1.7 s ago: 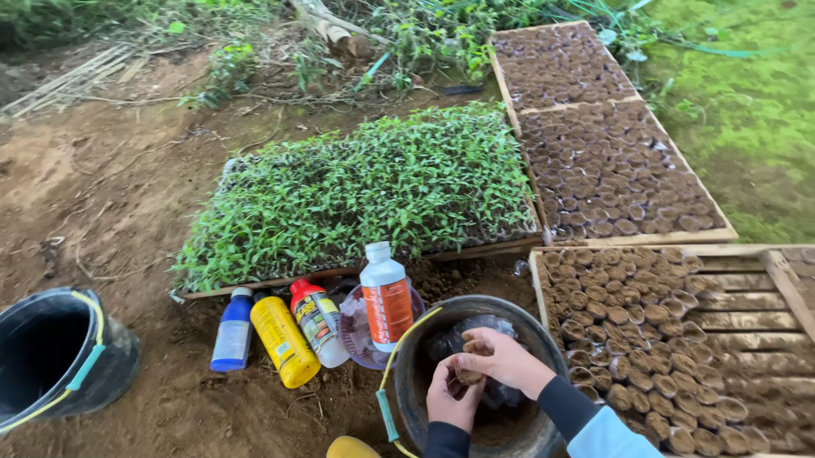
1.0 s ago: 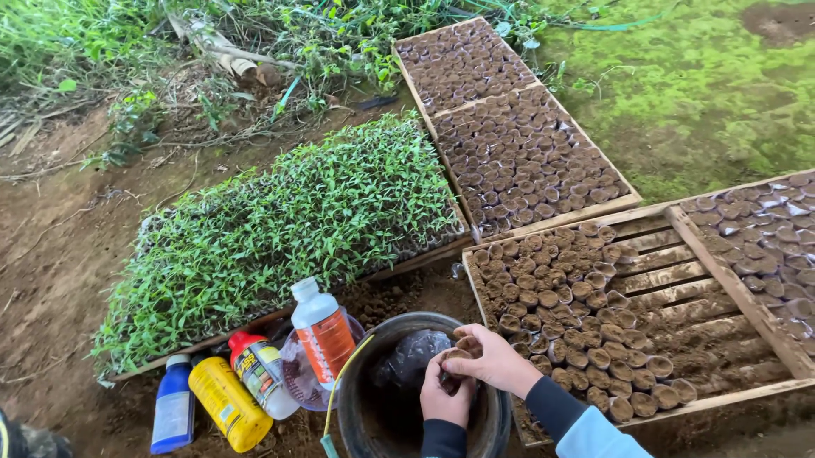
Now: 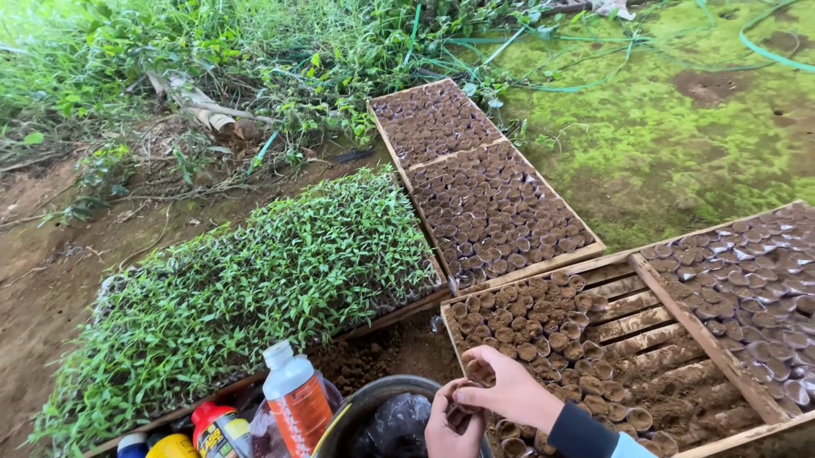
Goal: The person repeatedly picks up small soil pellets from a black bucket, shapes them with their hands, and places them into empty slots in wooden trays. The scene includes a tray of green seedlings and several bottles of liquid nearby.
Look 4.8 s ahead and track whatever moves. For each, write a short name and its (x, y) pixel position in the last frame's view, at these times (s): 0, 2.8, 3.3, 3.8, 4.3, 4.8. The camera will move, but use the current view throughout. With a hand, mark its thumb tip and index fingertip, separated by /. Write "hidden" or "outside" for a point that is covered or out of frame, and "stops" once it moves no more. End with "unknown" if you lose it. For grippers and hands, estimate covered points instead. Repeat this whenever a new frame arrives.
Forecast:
small soil-filled plastic seedling bag: (466, 397) (610, 410) (610, 411) (621, 394) hidden hidden
right hand: (458, 390)/(461, 363) (610, 417)/(611, 412) (606, 413)/(605, 398) (596, 371)/(590, 360) (469, 427)/(456, 425) outside

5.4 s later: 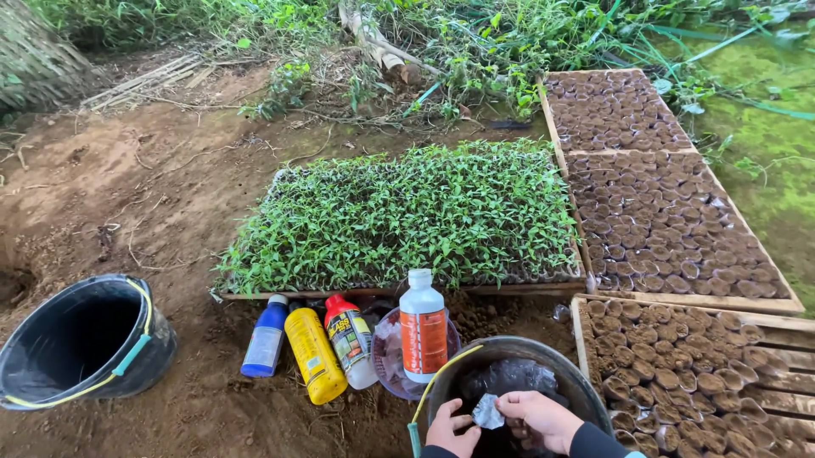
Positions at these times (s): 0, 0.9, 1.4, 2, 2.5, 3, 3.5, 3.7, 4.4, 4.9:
small clear plastic seedling bag with soil: (488, 412) (468, 401) (462, 403) (459, 397) (450, 404) (466, 409) (468, 414) (468, 413) (459, 408) (448, 399)
left hand: (477, 427)/(461, 401) (461, 396)/(446, 400) (460, 403)/(446, 402) (448, 405)/(460, 395) (443, 407)/(451, 395) (457, 415)/(470, 408) (460, 425)/(473, 401) (468, 423)/(472, 398) (458, 414)/(460, 400) (440, 406)/(444, 384)
right hand: (494, 401)/(504, 411) (479, 412)/(481, 410) (483, 415)/(480, 409) (480, 396)/(478, 401) outside outside (478, 416)/(463, 405) (485, 415)/(464, 408) (480, 400)/(453, 393) (463, 433)/(448, 409)

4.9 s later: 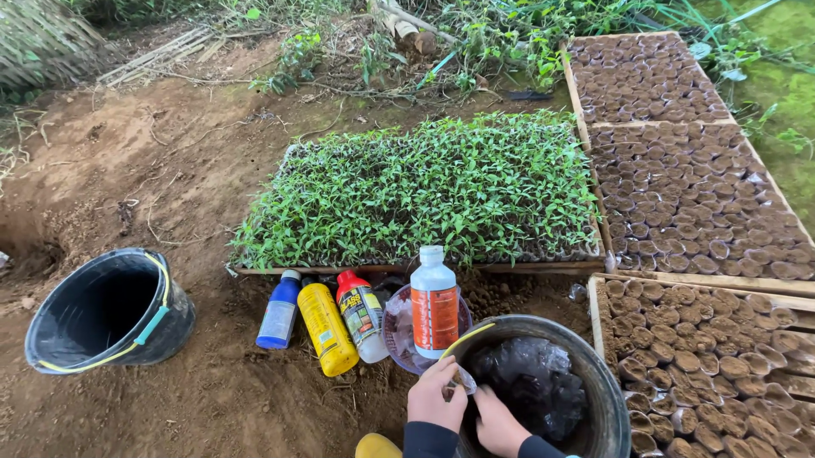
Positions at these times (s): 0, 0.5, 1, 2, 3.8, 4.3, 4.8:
small clear plastic seedling bag with soil: (463, 380) (463, 381) (462, 383) (471, 395) stops
left hand: (456, 388)/(460, 366) (456, 387)/(462, 367) (456, 388)/(464, 370) (464, 402)/(469, 382) (478, 408)/(482, 384) stops
right hand: (478, 413)/(463, 389) (480, 421)/(467, 405) (495, 436)/(481, 434) (488, 401)/(481, 389) unknown

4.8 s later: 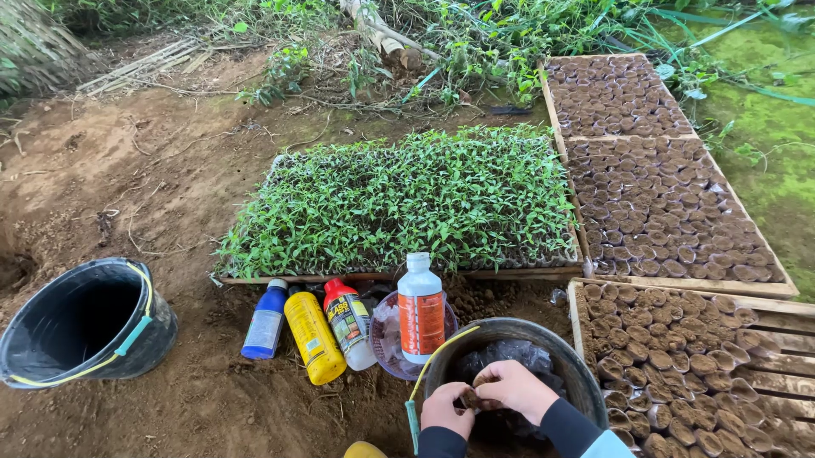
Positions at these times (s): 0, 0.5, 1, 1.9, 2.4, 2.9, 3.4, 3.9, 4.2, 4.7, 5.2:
small clear plastic seedling bag with soil: (466, 399) (462, 394) (458, 391) (460, 396) (462, 391) (468, 383) (463, 389) (458, 385) (458, 384) (461, 391) (465, 390)
left hand: (466, 411)/(472, 391) (465, 408)/(465, 386) (461, 401)/(459, 378) (468, 405)/(466, 383) (466, 404)/(464, 377) (466, 393)/(462, 369) (476, 399)/(474, 375) (470, 394)/(463, 373) (475, 393)/(465, 372) (478, 400)/(470, 380) (482, 400)/(470, 379)
right hand: (477, 391)/(474, 391) (485, 388)/(464, 379) (480, 449)/(473, 444) (481, 396)/(460, 395) (482, 379)/(468, 364) (473, 383)/(474, 368) (475, 377)/(468, 364) (472, 446)/(458, 408) (485, 457)/outside (488, 383)/(479, 382) (484, 384)/(460, 381)

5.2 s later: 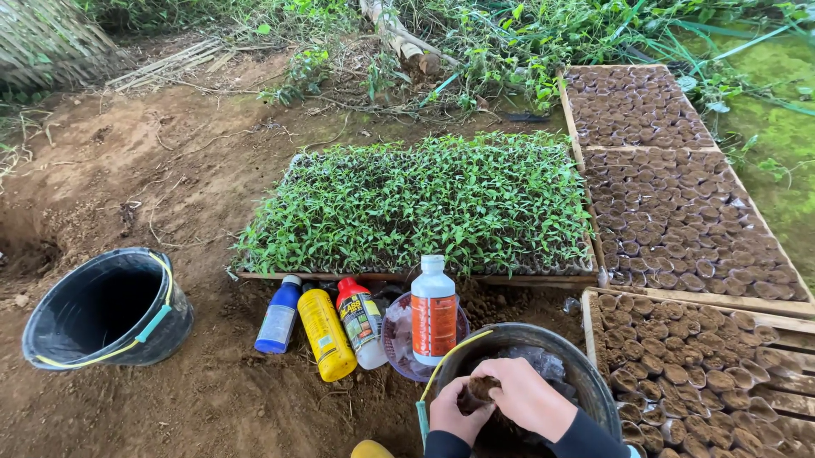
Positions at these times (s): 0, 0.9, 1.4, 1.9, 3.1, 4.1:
right hand: (497, 388)/(473, 384) (490, 424)/(480, 420) (510, 449)/(502, 450) (503, 382)/(486, 380) (472, 378)/(475, 358) (483, 362)/(481, 360)

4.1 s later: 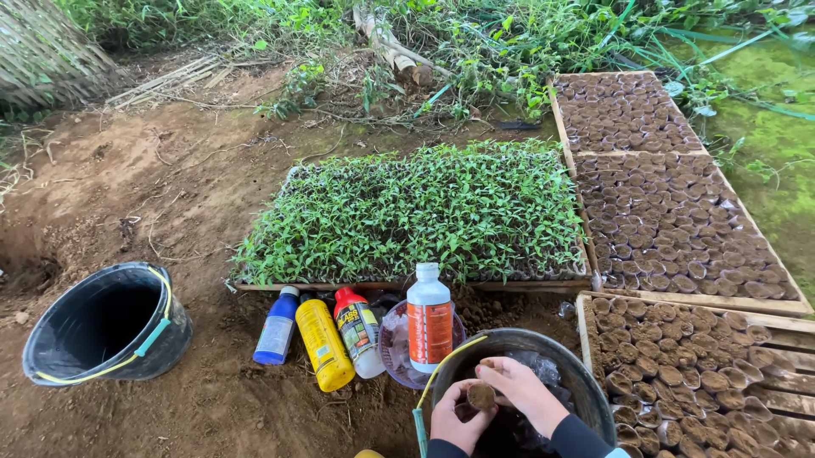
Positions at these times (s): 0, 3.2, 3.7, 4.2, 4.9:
small clear plastic seedling bag with soil: (478, 398) outside hidden hidden hidden
right hand: (479, 368)/(477, 366) outside (716, 447)/(671, 425) (498, 408)/(504, 408) (500, 407)/(475, 378)

